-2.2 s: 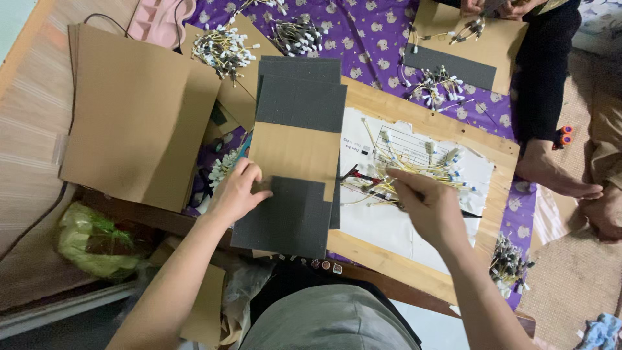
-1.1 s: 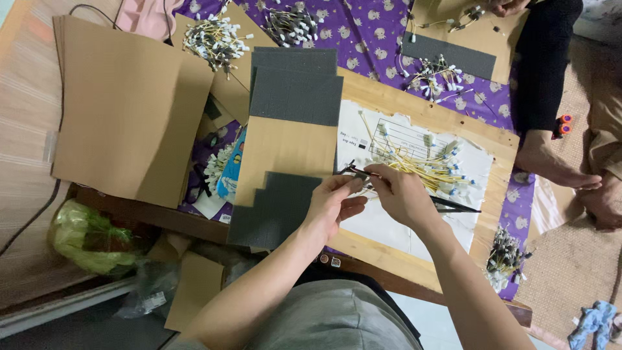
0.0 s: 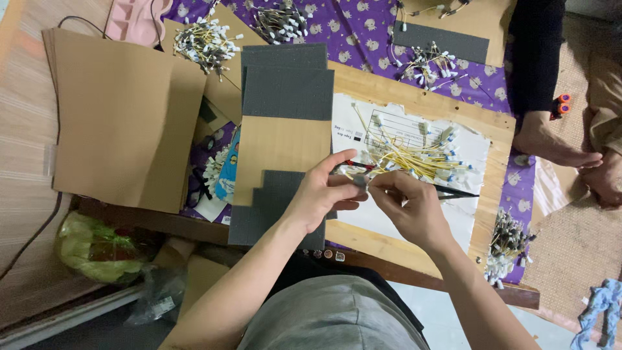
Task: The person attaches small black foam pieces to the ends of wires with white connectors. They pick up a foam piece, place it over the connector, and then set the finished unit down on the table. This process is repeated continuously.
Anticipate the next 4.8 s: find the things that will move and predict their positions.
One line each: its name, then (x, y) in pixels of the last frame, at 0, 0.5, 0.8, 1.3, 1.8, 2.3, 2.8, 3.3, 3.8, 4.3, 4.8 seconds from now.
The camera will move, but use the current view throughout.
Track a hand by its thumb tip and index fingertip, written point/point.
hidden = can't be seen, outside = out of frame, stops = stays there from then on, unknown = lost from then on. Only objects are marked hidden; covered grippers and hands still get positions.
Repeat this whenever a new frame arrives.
yellow wire with white connectors: (369, 179) (369, 187) (369, 198) (371, 210) (368, 211) (368, 211) hidden hidden hidden hidden hidden
small black foam piece: (360, 181) (361, 190) (360, 199) (348, 206) stops
yellow wire with white connectors: hidden hidden hidden hidden (430, 124) (364, 168) (370, 174) (367, 177) (369, 182) (369, 184) (366, 196)
small black foam piece: hidden hidden hidden hidden (270, 187) (283, 178) (355, 180) (355, 181) (360, 188) (359, 181) (358, 196)
left hand: (355, 188)/(355, 154) (356, 205)/(362, 160) (359, 212)/(362, 176) (352, 210)/(354, 204) (270, 200)/(271, 181) (279, 182)/(271, 178) (347, 186)/(348, 182) (349, 178)/(346, 180) (351, 181)/(361, 177) (329, 158)/(352, 155) (357, 202)/(360, 177)
right hand: (375, 192)/(375, 185) (375, 195)/(375, 197) (376, 202)/(375, 207) (397, 159)/(388, 153) (438, 113)/(435, 107) (362, 166)/(360, 159) (368, 177)/(362, 163) (367, 178)/(367, 171) (372, 187)/(373, 181) (373, 192)/(374, 189) (370, 201)/(369, 209)

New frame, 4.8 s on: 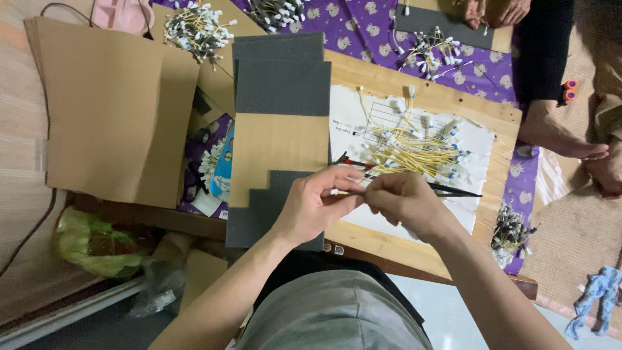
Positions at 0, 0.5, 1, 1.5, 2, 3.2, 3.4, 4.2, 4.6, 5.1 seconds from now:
small black foam piece: (357, 193) (343, 201) (343, 201) (343, 201) hidden hidden hidden hidden hidden hidden
yellow wire with white connectors: hidden hidden (403, 125) (360, 171) (369, 171) (369, 172) (373, 170) (372, 177) (371, 185) (368, 201)
small black foam piece: hidden hidden hidden (264, 195) (357, 176) (357, 174) (361, 169) (363, 177) (362, 186) (346, 199)
left hand: (356, 202)/(358, 176) (310, 185)/(312, 176) (278, 196)/(268, 188) (275, 195)/(262, 182) (349, 180)/(347, 178) (353, 173)/(350, 174) (339, 168)/(356, 182) (350, 173)/(352, 156) (350, 173)/(354, 151) (359, 200)/(359, 191)
right hand: (369, 199)/(368, 207) (381, 139)/(376, 136) (405, 121)/(406, 115) (360, 171)/(360, 166) (367, 176)/(364, 164) (369, 173)/(369, 167) (374, 169)/(376, 165) (377, 186)/(379, 181) (376, 193)/(380, 190) (388, 147)/(391, 142)

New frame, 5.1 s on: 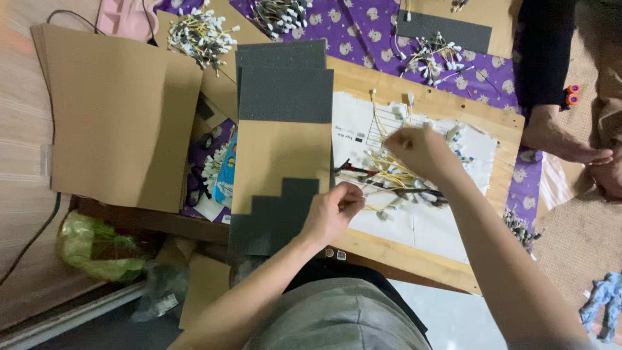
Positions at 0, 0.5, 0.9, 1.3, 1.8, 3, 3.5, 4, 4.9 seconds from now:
yellow wire with white connectors: hidden (373, 120) (387, 146) (359, 167) (357, 167) (364, 175) (369, 184) (363, 189) (365, 207)
small black foam piece: hidden hidden (273, 187) (286, 183) (305, 187) (349, 183) (358, 203) (367, 204) hidden
left hand: (361, 202)/(361, 193) (282, 202)/(284, 179) (283, 195)/(267, 185) (295, 177)/(293, 162) (307, 181)/(308, 177) (349, 174)/(351, 182) (353, 186)/(361, 174) (326, 158)/(348, 155) (360, 208)/(365, 195)
right hand: (390, 148)/(393, 143) (379, 113)/(379, 113) (391, 143)/(387, 136) (362, 165)/(358, 160) (359, 167)/(357, 162) (365, 175)/(365, 169) (373, 185)/(374, 181) (369, 196)/(370, 190) (383, 221)/(375, 204)

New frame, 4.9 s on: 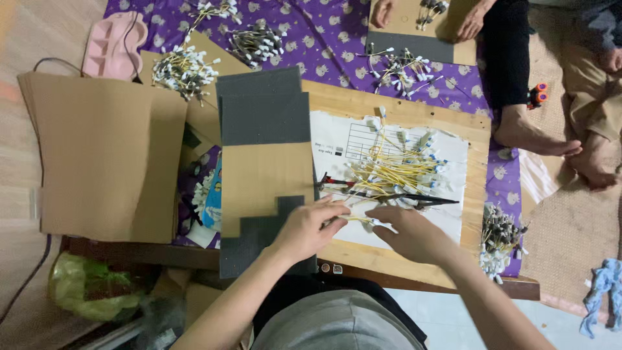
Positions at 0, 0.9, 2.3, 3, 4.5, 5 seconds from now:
yellow wire with white connectors: hidden (397, 148) (355, 181) (355, 180) (360, 185) (360, 195)
small black foam piece: hidden hidden (291, 201) (337, 191) (351, 184) (351, 197)
left hand: (350, 218)/(353, 205) (329, 193)/(337, 180) (294, 213)/(293, 196) (330, 195)/(326, 192) (317, 179)/(350, 194) (349, 200)/(350, 189)
right hand: (375, 229)/(367, 213) (400, 155)/(398, 155) (353, 184)/(354, 177) (357, 184)/(352, 175) (365, 184)/(364, 179) (365, 199)/(363, 191)

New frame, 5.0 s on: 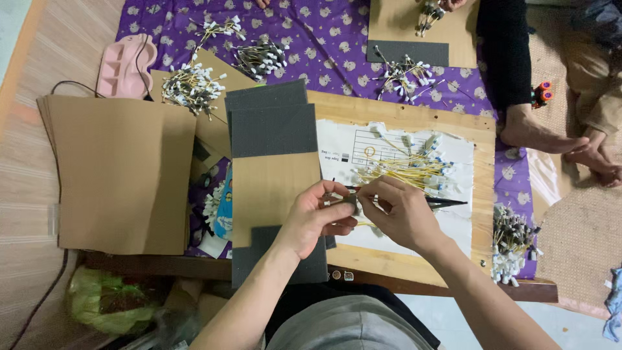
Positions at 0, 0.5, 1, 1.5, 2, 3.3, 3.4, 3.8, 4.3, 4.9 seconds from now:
yellow wire with white connectors: (360, 198) (362, 200) (361, 213) (367, 223) hidden hidden hidden hidden hidden hidden
small black foam piece: (351, 201) (355, 198) (353, 213) (350, 221) (348, 227) hidden hidden hidden hidden hidden
yellow wire with white connectors: hidden hidden hidden (396, 151) (413, 155) (350, 190) (354, 193) stops
small black foam piece: hidden hidden hidden hidden (299, 216) (308, 199) (322, 202) (347, 197) stops
left hand: (349, 204)/(350, 193) (326, 180)/(344, 174) (359, 221)/(357, 188) (351, 227)/(354, 219) (302, 235)/(301, 214) (301, 207)/(304, 203) (314, 212)/(318, 206) (340, 207)/(341, 203) stops
right hand: (365, 202)/(363, 194) (371, 207)/(368, 200) (369, 215)/(369, 219) (412, 153)/(412, 151) (408, 147)/(413, 144) (353, 195)/(348, 190) (356, 196)/(349, 188) (357, 195)/(349, 178) stops

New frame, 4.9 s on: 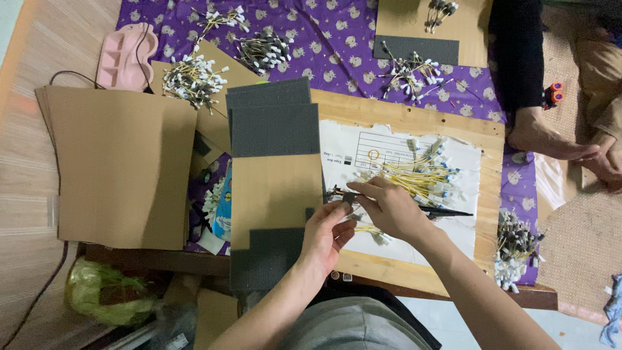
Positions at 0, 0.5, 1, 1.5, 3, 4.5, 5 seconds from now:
yellow wire with white connectors: (360, 195) (358, 198) (365, 192) (364, 197) (366, 228) hidden hidden
small black foam piece: (349, 198) (349, 199) (354, 194) (354, 197) (348, 229) hidden hidden
yellow wire with white connectors: hidden hidden hidden hidden (403, 166) (361, 196) (359, 196)
small black foam piece: hidden hidden hidden hidden (310, 215) (348, 199) (347, 199)
left hand: (343, 207)/(343, 204) (350, 197)/(348, 202) (323, 190)/(358, 212) (350, 205)/(351, 181) (307, 223)/(311, 203) (342, 204)/(339, 206) (345, 198)/(342, 201)
right hand: (359, 199)/(350, 185) (359, 203)/(350, 188) (370, 193)/(369, 187) (371, 204)/(372, 198) (411, 164)/(407, 163) (356, 199)/(356, 188) (356, 196)/(354, 188)

